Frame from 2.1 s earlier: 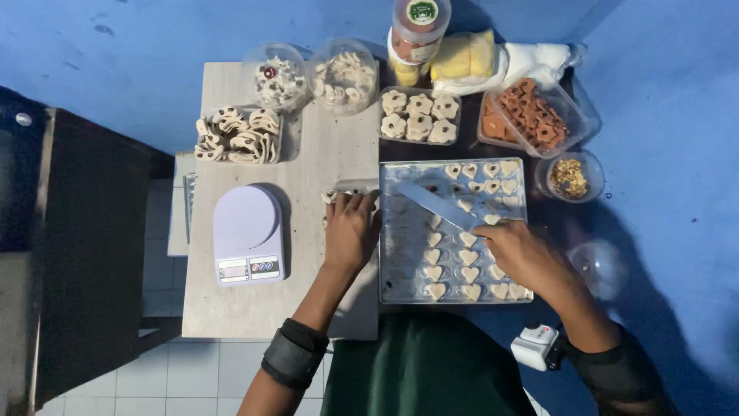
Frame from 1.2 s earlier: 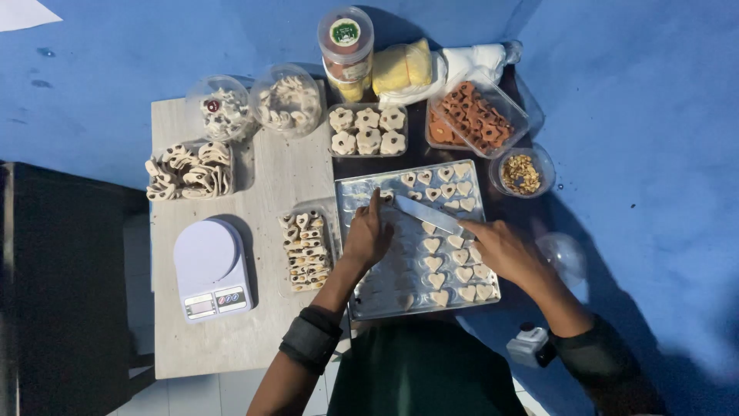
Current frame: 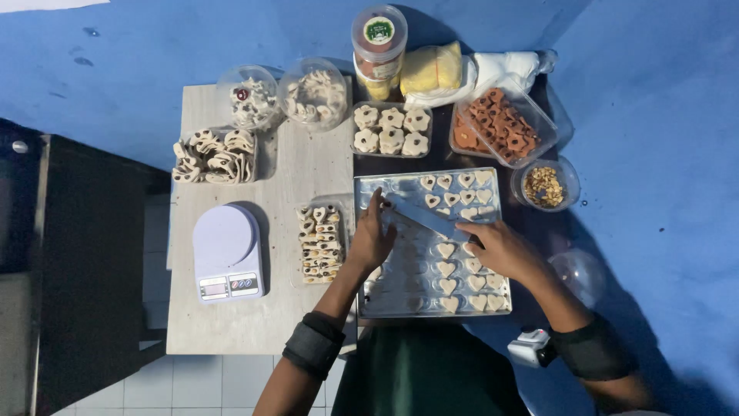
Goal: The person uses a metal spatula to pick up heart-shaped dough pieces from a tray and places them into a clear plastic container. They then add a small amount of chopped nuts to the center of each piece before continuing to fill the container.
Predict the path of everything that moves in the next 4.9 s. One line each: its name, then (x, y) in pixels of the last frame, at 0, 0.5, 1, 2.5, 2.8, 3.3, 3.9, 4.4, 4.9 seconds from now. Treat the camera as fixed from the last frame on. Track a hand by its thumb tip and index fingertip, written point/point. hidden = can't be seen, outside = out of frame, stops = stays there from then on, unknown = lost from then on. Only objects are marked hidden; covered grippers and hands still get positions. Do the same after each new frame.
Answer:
metal spatula: (430, 220) (389, 225) (339, 245) (447, 229) (476, 220) (466, 209) (443, 213) (396, 237) (347, 260)
heart-shaped dough piece with dark center: (386, 202) (331, 213) (279, 245) hidden hidden hidden hidden hidden hidden
heart-shaped dough piece with dark center: (428, 181) (428, 181) (428, 181) (428, 181) (428, 181) (428, 181) (402, 184) (339, 211) (303, 246)
left hand: (391, 226)/(378, 188) (336, 235)/(313, 201) (294, 253)/(273, 222) (358, 237)/(356, 215) (393, 236)/(394, 213) (412, 233)/(410, 205) (401, 240)/(397, 209) (334, 261)/(333, 228) (302, 287)/(301, 257)
right hand: (466, 247)/(458, 225) (434, 247)/(419, 222) (382, 263)/(369, 240) (480, 271)/(480, 244) (504, 263)/(510, 238) (503, 248)/(500, 242) (473, 247)/(471, 228) (430, 260)/(423, 237) (392, 280)/(383, 259)

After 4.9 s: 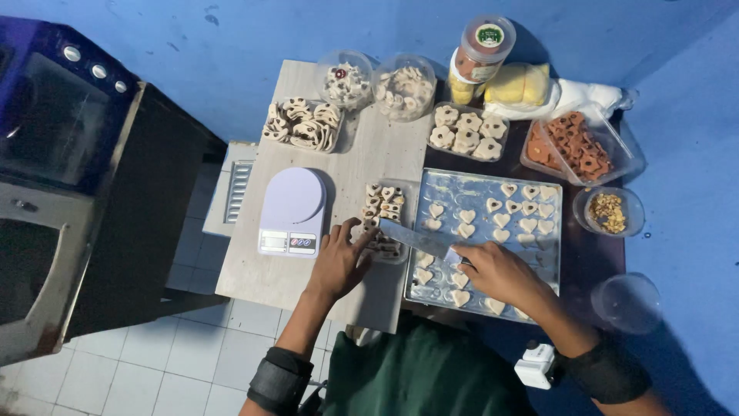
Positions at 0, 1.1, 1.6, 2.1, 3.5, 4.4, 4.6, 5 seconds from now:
metal spatula: (418, 240) (421, 244) (432, 242) (520, 243) (533, 233) (481, 209) (454, 220) (406, 246)
heart-shaped dough piece with dark center: (493, 205) (493, 205) (493, 205) (493, 205) (496, 203) (441, 182) (406, 196) (363, 233)
left hand: (368, 257)/(375, 228) (366, 257)/(372, 231) (373, 256)/(372, 236) (452, 250)/(455, 228) (485, 243)/(487, 211) (400, 221)/(405, 195) (370, 229)/(370, 209) (355, 272)/(361, 243)
right hand: (459, 268)/(453, 248) (467, 279)/(461, 257) (477, 280)/(474, 258) (552, 288)/(553, 266) (566, 268)/(556, 252) (523, 243)/(518, 221) (496, 250)/(490, 229) (451, 267)/(443, 251)

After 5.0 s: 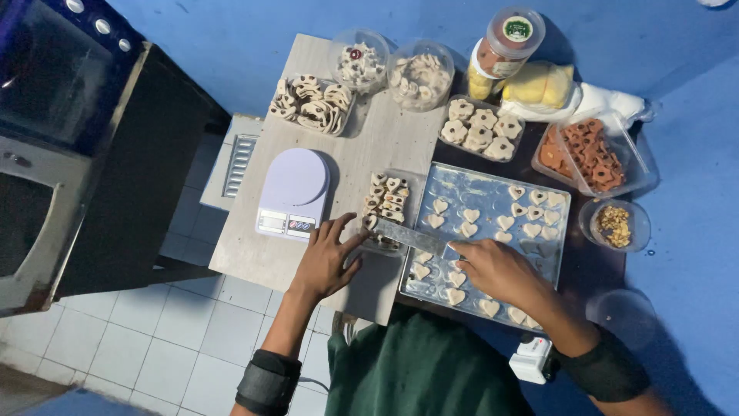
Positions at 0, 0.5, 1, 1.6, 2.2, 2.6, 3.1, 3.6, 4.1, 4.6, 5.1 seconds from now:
metal spatula: (413, 238) (410, 242) (418, 244) (452, 228) (562, 234) (561, 231) (549, 226) (483, 227) (408, 252) (401, 258) (402, 263)
heart-shaped dough piece with dark center: (516, 192) (516, 192) (516, 192) (516, 192) (516, 192) (518, 194) (512, 189) (440, 188) (369, 227) (360, 231) (361, 236)
left hand: (359, 260)/(368, 232) (365, 256)/(369, 230) (369, 253)/(369, 229) (400, 250)/(396, 226) (501, 237)/(504, 208) (500, 233)/(506, 202) (503, 228)/(508, 196) (426, 203)/(440, 172) (348, 243)/(365, 222) (354, 264)/(365, 246) (357, 261)/(365, 241)
right hand: (458, 264)/(450, 246) (454, 271)/(450, 252) (469, 277)/(462, 251) (495, 267)/(493, 247) (589, 285)/(591, 275) (589, 276)/(585, 267) (573, 270)/(570, 250) (520, 264)/(518, 243) (451, 285)/(446, 267) (439, 291)/(437, 272) (441, 293)/(436, 275)

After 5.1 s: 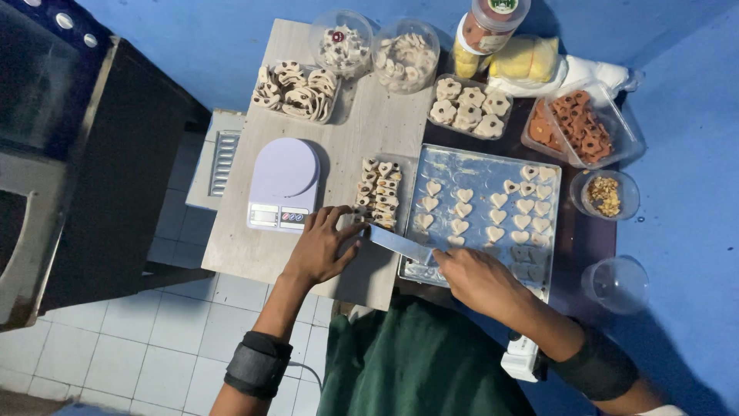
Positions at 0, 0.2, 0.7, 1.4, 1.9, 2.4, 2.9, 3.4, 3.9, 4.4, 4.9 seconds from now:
metal spatula: (403, 245) (404, 245) (435, 224) (568, 220) (564, 232) (544, 219) (503, 203) (433, 202) (409, 215) (404, 214) (416, 212)
heart-shaped dough piece with dark center: (510, 186) (510, 186) (510, 186) (510, 186) (510, 184) (511, 183) (430, 142) (372, 168) (370, 182) (366, 184) hidden
left hand: (357, 246)/(364, 225) (357, 246)/(363, 229) (368, 242)/(375, 222) (495, 228)/(496, 202) (505, 214)/(516, 183) (502, 208)/(521, 161) (426, 158)/(446, 138) (362, 199)/(379, 172) (368, 214)/(377, 189) (362, 208)/(369, 184) (360, 210)/(369, 184)
right hand: (445, 271)/(438, 254) (453, 274)/(445, 256) (484, 262)/(477, 241) (591, 271)/(595, 255) (597, 285)/(591, 263) (571, 272)/(566, 250) (534, 248)/(533, 228) (476, 246)/(471, 223) (452, 260)/(444, 235) (445, 266)/(441, 237) (456, 262)/(456, 238)

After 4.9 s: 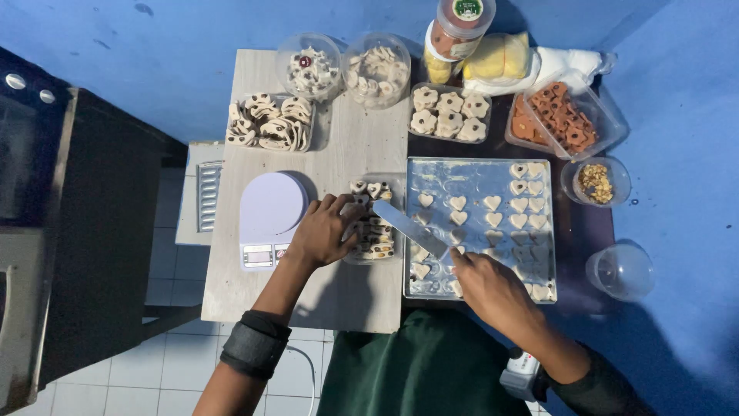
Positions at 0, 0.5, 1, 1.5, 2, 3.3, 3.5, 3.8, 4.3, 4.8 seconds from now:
metal spatula: (412, 230) (421, 231) (498, 216) (553, 206) (565, 207) (551, 208) (542, 210) (498, 221) (420, 256) (393, 266)
heart-shaped dough piece with dark center: (517, 170) (517, 170) (517, 170) (517, 170) (517, 170) (511, 172) (498, 172) (456, 184) (378, 221) (360, 229)
left hand: (356, 235)/(360, 208) (359, 231)/(358, 206) (440, 233)/(446, 213) (502, 226)/(504, 195) (511, 211)/(511, 179) (502, 217)/(504, 184) (492, 219)/(495, 185) (447, 228)/(458, 197) (368, 284)/(383, 255) (353, 277)/(357, 241)
right hand: (460, 275)/(456, 250) (472, 277)/(464, 252) (529, 262)/(528, 242) (583, 258)/(581, 250) (594, 256)/(592, 251) (573, 251)/(573, 243) (569, 253)/(565, 234) (533, 270)/(531, 250) (460, 303)/(458, 281) (430, 311)/(427, 284)

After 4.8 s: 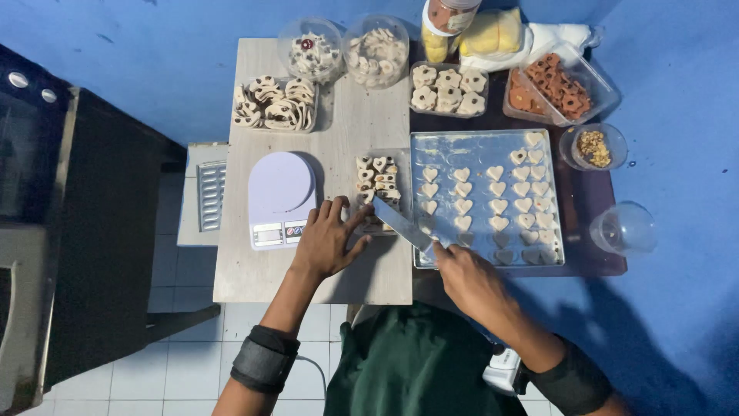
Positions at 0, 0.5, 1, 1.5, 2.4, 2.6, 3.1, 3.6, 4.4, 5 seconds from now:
metal spatula: (404, 226) (400, 227) (407, 230) (493, 197) (575, 189) (573, 183) (561, 183) (561, 180) (542, 172) (484, 194)
heart-shaped dough piece with dark center: (518, 156) (518, 156) (518, 156) (518, 156) (518, 156) (518, 156) (518, 156) (513, 151) (518, 142) (452, 165)
left hand: (366, 238)/(369, 204) (358, 236)/(363, 203) (359, 232)/(363, 199) (415, 215)/(423, 191) (504, 190)/(516, 161) (498, 189)/(510, 162) (497, 191)/(509, 156) (490, 185)/(501, 151) (488, 187)/(498, 154) (440, 220)/(456, 183)
right hand: (441, 266)/(437, 243) (441, 271)/(435, 246) (449, 280)/(446, 255) (525, 250)/(528, 231) (609, 230)/(604, 227) (607, 223)/(603, 220) (593, 226)/(589, 221) (593, 222)/(584, 213) (568, 216)/(559, 197) (526, 238)/(514, 216)

